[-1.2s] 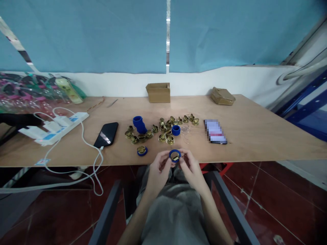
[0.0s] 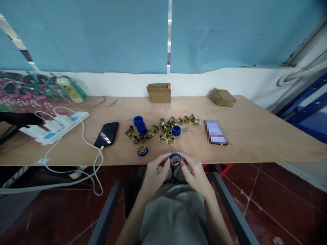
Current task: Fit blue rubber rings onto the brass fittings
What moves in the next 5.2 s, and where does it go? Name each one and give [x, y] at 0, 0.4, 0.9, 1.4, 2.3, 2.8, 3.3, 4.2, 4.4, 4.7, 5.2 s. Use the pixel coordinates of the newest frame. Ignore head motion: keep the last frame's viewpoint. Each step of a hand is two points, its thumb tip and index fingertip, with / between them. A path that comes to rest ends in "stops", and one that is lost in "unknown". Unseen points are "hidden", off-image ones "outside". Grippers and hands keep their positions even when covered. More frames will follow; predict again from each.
blue rubber ring: [175, 159] [173, 161] [174, 159] [171, 156] [152, 147] stops
brass fitting: [175, 161] [173, 163] [175, 162] [172, 157] [152, 145] stops
blue rubber ring: [138, 120] [138, 120] [138, 120] [138, 120] [138, 120] [139, 119] [171, 136] [176, 140] [175, 149] [173, 159] [179, 155]
brass fitting: [171, 140] [171, 140] [171, 140] [171, 140] [171, 140] [171, 140] [171, 138] [175, 140] [174, 150] [172, 160] [180, 156]
left hand: [169, 160]/[173, 156] [168, 161]/[171, 161] [168, 160]/[171, 159] [166, 156]/[168, 155] [144, 142]/[144, 137] [142, 116]/[140, 113] [176, 140]/[176, 130] [169, 141]/[174, 142] [169, 155]/[175, 153] [167, 163]/[174, 163] [167, 158]/[170, 155]
right hand: [180, 161]/[173, 153] [180, 161]/[172, 157] [181, 160]/[175, 153] [179, 160]/[174, 154] [173, 130]/[170, 132] [175, 130]/[173, 126] [182, 139]/[179, 140] [181, 144]/[180, 137] [176, 154]/[172, 145] [175, 165]/[170, 151] [182, 159]/[177, 151]

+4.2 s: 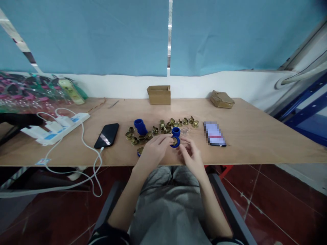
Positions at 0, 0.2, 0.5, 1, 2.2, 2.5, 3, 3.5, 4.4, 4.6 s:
blue rubber ring: [175, 142] [174, 151] [172, 160] [178, 157] [175, 160] [174, 162] [174, 166] [171, 162] stops
brass fitting: [174, 142] [173, 152] [171, 161] [179, 158] [175, 163] [174, 165] [173, 170] [171, 160] stops
left hand: [168, 143]/[173, 144] [168, 156]/[175, 155] [167, 165]/[173, 164] [166, 160]/[169, 156] [168, 161]/[173, 159] [168, 162]/[172, 161] [168, 164]/[172, 165] [172, 165]/[172, 158] stops
right hand: [180, 145]/[180, 139] [175, 155]/[172, 147] [174, 166]/[169, 153] [181, 160]/[176, 152] [179, 164]/[173, 150] [179, 167]/[172, 155] [180, 171]/[175, 172] [178, 166]/[171, 160] [183, 160]/[178, 152] [180, 161]/[177, 151]

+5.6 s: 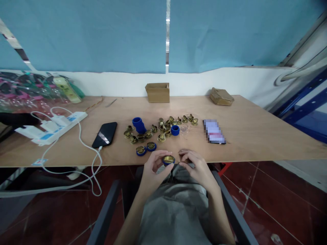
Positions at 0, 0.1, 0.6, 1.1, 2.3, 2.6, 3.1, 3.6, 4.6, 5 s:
blue rubber ring: [169, 161] [168, 161] [170, 163] [170, 163] [166, 172] [163, 164] [165, 166] [167, 168] [171, 168] [170, 165]
brass fitting: [169, 159] [168, 159] [171, 162] [171, 162] [167, 170] [166, 168] [165, 164] [167, 165] [173, 167] [171, 164]
left hand: [172, 164]/[167, 154] [173, 165]/[168, 154] [173, 168]/[172, 155] [173, 168]/[172, 156] [176, 163]/[179, 171] [172, 165]/[176, 167] [171, 166]/[170, 154] [173, 170]/[170, 150] [179, 175]/[167, 150] [176, 171]/[174, 155]
right hand: [180, 162]/[182, 164] [181, 161]/[183, 164] [181, 163]/[182, 164] [180, 161]/[177, 163] [179, 158]/[180, 159] [181, 161]/[176, 161] [184, 159]/[184, 165] [178, 157]/[176, 165] [179, 163]/[177, 168] [189, 159]/[185, 162]

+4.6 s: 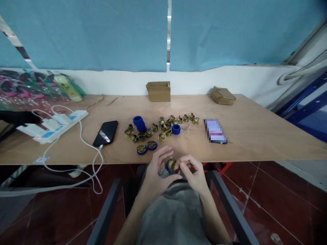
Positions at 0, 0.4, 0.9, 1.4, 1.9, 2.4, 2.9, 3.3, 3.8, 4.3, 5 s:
blue rubber ring: [172, 167] [171, 164] [175, 166] [176, 168] [177, 168] [176, 171] [178, 168] [182, 169] [181, 167] [180, 165] [178, 164]
left hand: [179, 174]/[168, 149] [177, 170]/[175, 154] [179, 174]/[176, 159] [179, 176]/[178, 160] [177, 177]/[182, 160] [179, 178]/[182, 164] [174, 173]/[181, 160] [172, 173]/[181, 169] [171, 171]/[180, 168] [170, 171]/[179, 167] [169, 169]/[177, 166]
right hand: [180, 163]/[178, 167] [190, 158]/[187, 161] [183, 159]/[183, 168] [183, 162]/[183, 170] [183, 168]/[184, 170] [182, 172]/[184, 174] [178, 175]/[180, 177] [180, 176]/[178, 174] [179, 175]/[178, 174] [178, 173]/[176, 171] [175, 172]/[174, 168]

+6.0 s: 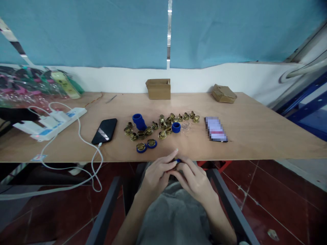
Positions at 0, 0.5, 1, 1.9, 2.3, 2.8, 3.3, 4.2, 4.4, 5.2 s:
blue rubber ring: [178, 161] [174, 160] [178, 164] [164, 154] [164, 148] [165, 145] stops
brass fitting: hidden [172, 164] [177, 164] [165, 153] [164, 146] [165, 142] stops
blue rubber ring: [137, 117] [137, 117] [137, 117] [137, 117] [137, 117] [136, 118] [153, 123] [153, 133] [153, 134] [157, 125]
left hand: [170, 167]/[177, 165] [171, 168]/[171, 158] [175, 168]/[176, 160] [170, 158]/[163, 150] [165, 149]/[166, 139] [138, 116]/[135, 112] [156, 124]/[155, 118] [152, 130]/[156, 131] [153, 132]/[155, 133] [160, 127]/[158, 125]
right hand: [174, 170]/[174, 169] [172, 172]/[172, 164] [175, 161]/[183, 162] [184, 153]/[185, 150] [185, 149]/[187, 148] [183, 146]/[183, 148] [183, 147]/[183, 149] stops

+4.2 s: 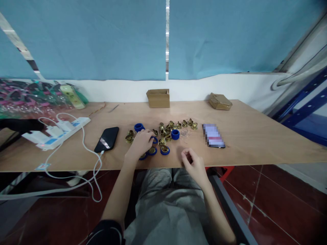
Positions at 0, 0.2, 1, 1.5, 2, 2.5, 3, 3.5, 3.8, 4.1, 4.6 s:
blue rubber ring: [153, 140] [153, 141] [157, 133] [162, 142] [162, 142] [162, 142] [173, 143] [178, 164] [178, 163] [175, 164] [175, 165]
brass fitting: [162, 142] [162, 142] [162, 142] [163, 141] [163, 140] [163, 140] [171, 143] [177, 167] stops
left hand: [152, 137]/[156, 138] [153, 139]/[155, 140] [160, 134]/[158, 132] [166, 138]/[164, 141] [162, 139]/[161, 140] [162, 139]/[162, 140] [166, 141]/[169, 144] [171, 171]/[176, 173] [169, 168]/[169, 161] [172, 169]/[174, 166] [170, 170]/[172, 170]
right hand: [183, 153]/[182, 157] [183, 153]/[182, 157] [183, 154]/[182, 157] [183, 154]/[182, 157] [183, 154]/[182, 158] [183, 155]/[182, 157] [186, 155]/[185, 153] [181, 172]/[174, 159] [181, 167]/[174, 157] [180, 166]/[172, 157] [181, 170]/[171, 157]

